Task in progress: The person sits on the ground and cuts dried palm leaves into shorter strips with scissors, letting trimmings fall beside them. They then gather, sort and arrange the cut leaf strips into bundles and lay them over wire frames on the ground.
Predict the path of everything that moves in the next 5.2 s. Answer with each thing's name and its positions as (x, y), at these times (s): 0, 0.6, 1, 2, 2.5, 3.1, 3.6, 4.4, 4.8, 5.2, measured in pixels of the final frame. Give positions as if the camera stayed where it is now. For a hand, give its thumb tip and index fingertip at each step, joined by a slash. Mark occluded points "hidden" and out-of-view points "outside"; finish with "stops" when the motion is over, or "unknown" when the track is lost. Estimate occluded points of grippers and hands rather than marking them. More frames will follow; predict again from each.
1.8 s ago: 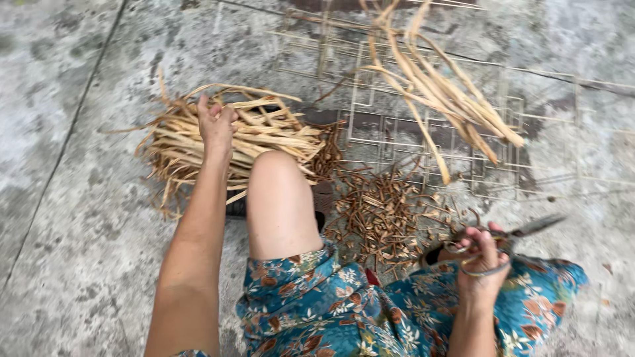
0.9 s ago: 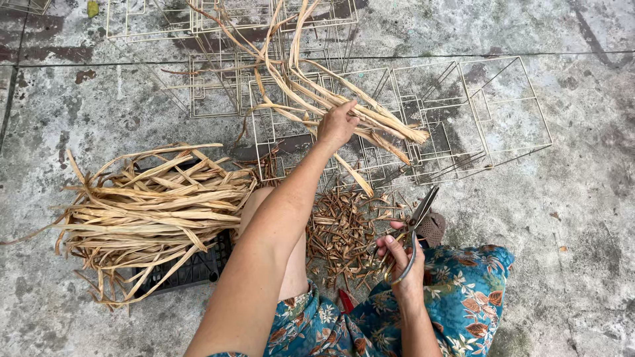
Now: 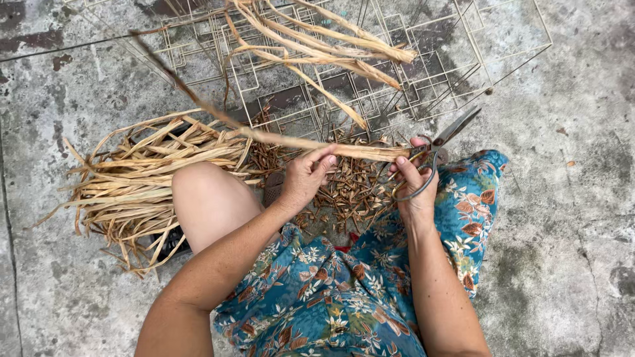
metal scissors: (433, 149) (437, 140) (431, 146) (374, 168) (380, 171) (453, 154) (437, 154) (389, 169) (411, 154) (481, 140)
dried leaf strip with dark tip: (273, 139) (386, 160) (359, 191) (356, 210) (355, 214) (333, 194) (313, 146) (328, 204) (329, 180) (198, 137)
left hand: (334, 159)/(337, 146) (378, 166)/(383, 159) (382, 167)/(383, 166) (363, 145)/(365, 143) (370, 151)/(370, 150) (386, 195)/(387, 209) (283, 122)/(292, 118) (336, 164)/(328, 167) (309, 138)/(317, 139) (108, 121)/(129, 114)
right hand: (400, 159)/(415, 140) (401, 158)/(417, 134) (393, 162)/(413, 138) (353, 180)/(381, 157) (364, 179)/(375, 169) (421, 158)/(428, 146) (413, 163)/(417, 157) (376, 182)/(387, 159) (396, 165)/(399, 153) (467, 142)/(465, 135)

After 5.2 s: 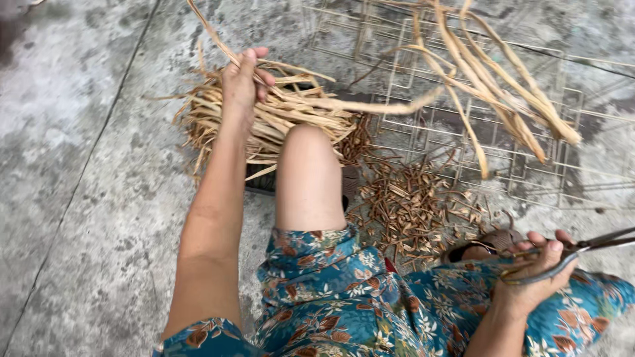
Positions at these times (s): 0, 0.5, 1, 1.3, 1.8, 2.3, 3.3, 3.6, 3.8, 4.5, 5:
metal scissors: (573, 251) (563, 246) (525, 235) (501, 234) (486, 249) (499, 238) (477, 224) (456, 220) (450, 221) (446, 217) (470, 217)
dried leaf strip with dark tip: (303, 100) (259, 120) hidden hidden hidden hidden hidden hidden hidden hidden hidden
dried leaf strip with thick end: hidden hidden hidden (465, 75) (453, 97) (470, 91) (432, 208) (402, 226) (403, 229) (394, 238) (394, 236)
left hand: (249, 50)/(266, 53) (190, 69)/(162, 83) (365, 63)/(368, 55) (453, 105)/(455, 99) (503, 144)/(516, 132) (542, 138)/(566, 131) (447, 183)/(449, 188) (449, 189)/(457, 184) (446, 195)/(450, 187) (443, 190)/(442, 191) (440, 187)/(440, 189)
right hand: (557, 244)/(557, 236) (544, 241)/(547, 236) (505, 232)/(510, 222) (482, 232)/(487, 224) (467, 246)/(471, 238) (479, 236)/(482, 228) (454, 224)/(473, 206) (435, 224)/(453, 203) (431, 222)/(448, 204) (423, 220)/(448, 206) (447, 214)/(456, 208)

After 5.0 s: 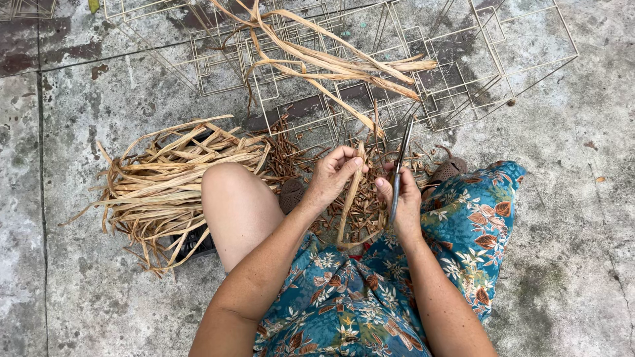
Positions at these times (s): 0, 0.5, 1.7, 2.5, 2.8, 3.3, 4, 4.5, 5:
metal scissors: (398, 171) (400, 172) (386, 178) (417, 161) (421, 158) (416, 166) (416, 184) (417, 171) (409, 173)
dried leaf strip with thick end: (343, 223) (333, 212) (335, 174) (183, 158) (122, 151) (151, 168) hidden hidden hidden
curved dried leaf strip: (335, 39) (335, 39) (335, 39) (335, 39) (335, 39) (335, 39) (320, 40) (344, 14) (337, 137)
left hand: (358, 159)/(361, 160) (338, 150)/(343, 150) (355, 168)/(357, 162) unknown
right hand: (377, 179)/(384, 169) (383, 185)/(412, 171) (373, 190)/(376, 182) (405, 169)/(404, 166) (409, 169)/(408, 165) (403, 175)/(404, 171) (401, 191)/(402, 187) (402, 178)/(403, 174) (388, 181)/(402, 158)

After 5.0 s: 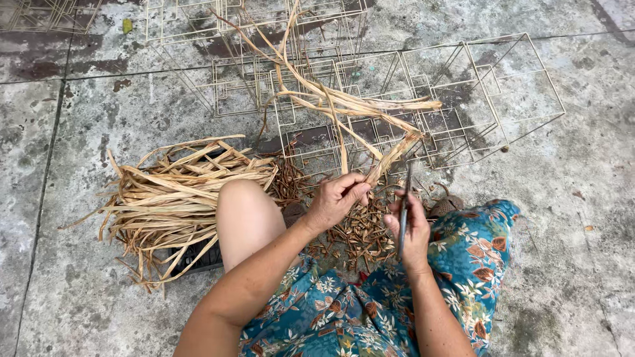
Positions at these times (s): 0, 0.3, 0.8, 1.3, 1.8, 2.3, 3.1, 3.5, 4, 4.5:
metal scissors: (405, 208) (396, 209) (389, 217) (389, 212) (400, 204) (392, 205) (413, 200) (428, 196) (438, 197) (428, 204)
curved dried leaf strip: (344, 169) (347, 182) (349, 180) (350, 185) (355, 183) (345, 209) (341, 198) (228, 166) (187, 185) hidden
left hand: (369, 187)/(370, 186) (372, 205)/(372, 199) (373, 188)/(377, 183) (377, 196)/(379, 199) (377, 198)/(379, 193) (338, 153)/(344, 147) (347, 199)/(354, 197) (201, 128)/(212, 119) (44, 179)/(6, 209) (253, 114)/(247, 102)
right hand: (385, 214)/(399, 193) (378, 215)/(394, 192) (368, 223)/(389, 195) (371, 223)/(386, 201) (378, 216)/(389, 201) (378, 226)/(378, 215) (401, 203)/(399, 199) (418, 198)/(414, 195) (428, 199)/(425, 197) (416, 208)/(413, 205)

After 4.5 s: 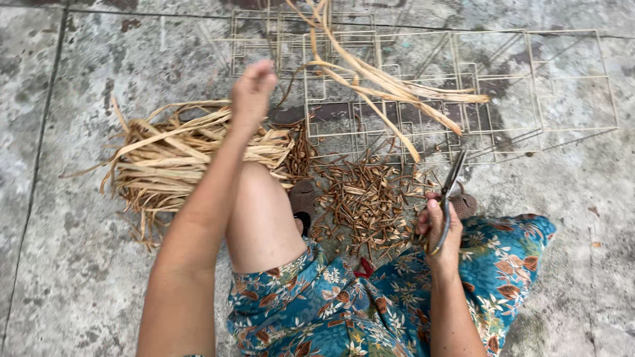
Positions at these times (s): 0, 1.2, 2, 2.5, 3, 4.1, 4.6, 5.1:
metal scissors: (444, 198) (453, 198) (442, 191) (437, 198) (404, 201) (483, 197) (407, 206) (411, 199)
long pale dried leaf strip: (382, 79) (376, 86) (323, 199) (360, 228) (365, 232) (394, 211) (346, 206) (306, 194)
left hand: (274, 77)/(270, 62) (374, 88)/(381, 92) (391, 202)/(397, 196) (402, 198)/(403, 196) (400, 177)/(398, 179) (399, 215)/(399, 227) (329, 149)/(341, 154) (324, 177)/(337, 189)
right hand: (432, 201)/(428, 197) (433, 201)/(438, 192) (409, 207)/(426, 181) (414, 199)/(433, 179) (386, 208)/(406, 188) (460, 197)/(460, 185) (395, 220)/(393, 214) (403, 214)/(400, 198)

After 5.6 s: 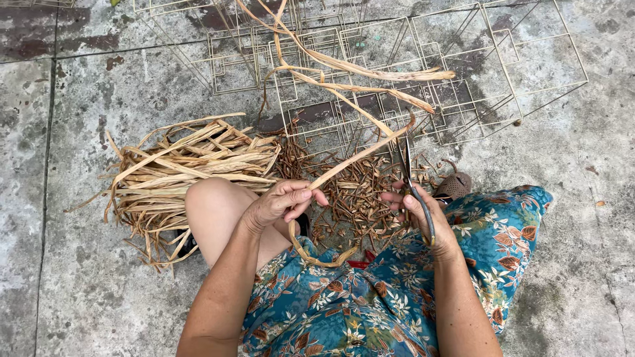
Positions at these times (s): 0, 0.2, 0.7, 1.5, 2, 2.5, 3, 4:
metal scissors: (410, 184) (414, 188) (436, 176) (434, 183) (421, 188) (415, 195) (434, 180) (409, 184)
long pale dried leaf strip: (300, 198) (302, 202) (264, 166) (187, 171) hidden hidden hidden hidden
bent dried leaf strip: (345, 87) (345, 87) (345, 87) (345, 87) (345, 87) (348, 97) (347, 101) (315, 153)
left hand: (310, 191)/(324, 204) (315, 194)/(328, 206) (249, 145)/(269, 146) (114, 155)/(87, 163) (338, 101)/(337, 98) (374, 107)/(379, 100) (382, 112)/(383, 106) (389, 162)/(392, 165)
right hand: (404, 196)/(395, 185) (408, 195)/(397, 185) (424, 182)/(419, 182) (421, 191)/(418, 188) (407, 194)/(405, 191) (403, 200)/(400, 196) (415, 186)/(417, 176) (391, 189)/(405, 172)

